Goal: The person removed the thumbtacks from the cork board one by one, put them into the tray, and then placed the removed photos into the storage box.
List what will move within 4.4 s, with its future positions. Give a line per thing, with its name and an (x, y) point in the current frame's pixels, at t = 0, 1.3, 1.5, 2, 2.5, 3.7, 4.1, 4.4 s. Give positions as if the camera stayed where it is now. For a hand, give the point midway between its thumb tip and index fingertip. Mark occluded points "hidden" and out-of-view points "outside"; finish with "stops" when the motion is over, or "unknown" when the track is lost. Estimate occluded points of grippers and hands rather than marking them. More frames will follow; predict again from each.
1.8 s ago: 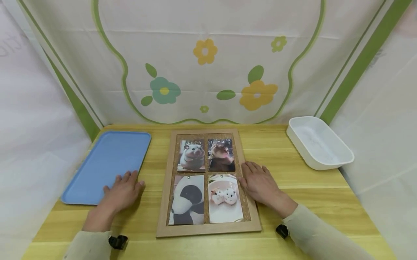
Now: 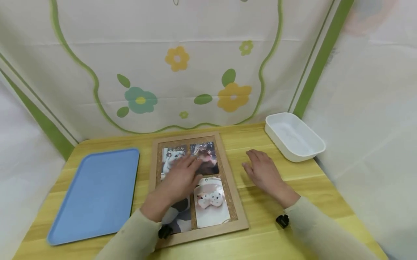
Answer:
white plastic storage box: (294, 137) (291, 138) (286, 140) (275, 151) (274, 159) (278, 165) stops
left hand: (201, 168) (255, 169) (255, 170) (253, 168) (251, 166) (247, 168) (226, 167) (208, 165)
right hand: (247, 159) (282, 156) (276, 159) (264, 169) (262, 181) (263, 174) (262, 173) (259, 170)

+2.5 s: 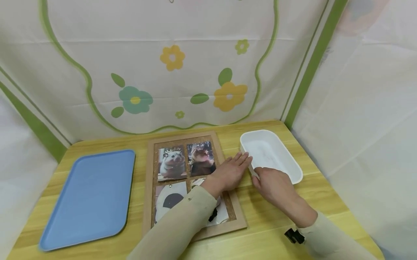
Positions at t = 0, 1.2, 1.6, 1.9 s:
white plastic storage box: (270, 157) (275, 163) stops
left hand: (248, 165) (243, 167) (223, 166) (205, 164)
right hand: (258, 179) (259, 172) (259, 171) (256, 169)

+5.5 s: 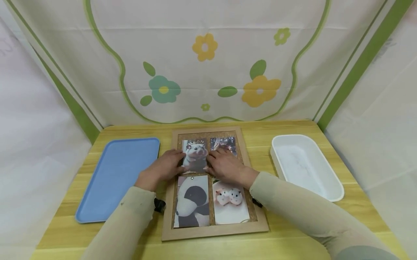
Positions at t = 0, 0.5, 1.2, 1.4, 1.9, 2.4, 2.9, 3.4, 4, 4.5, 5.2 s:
left hand: (185, 162) (182, 155) (190, 138) stops

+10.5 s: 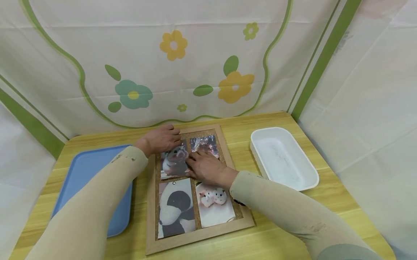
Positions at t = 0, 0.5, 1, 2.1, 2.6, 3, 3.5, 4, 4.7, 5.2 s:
left hand: (173, 142) (173, 143) (172, 142) (173, 142) (162, 146) (151, 150) (135, 158) (120, 164) (113, 171) (111, 170)

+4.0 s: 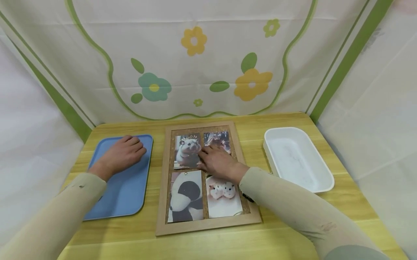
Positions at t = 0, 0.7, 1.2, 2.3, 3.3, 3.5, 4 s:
left hand: (139, 152) (132, 157) (131, 157) (151, 149) (172, 151) (172, 155) (174, 158)

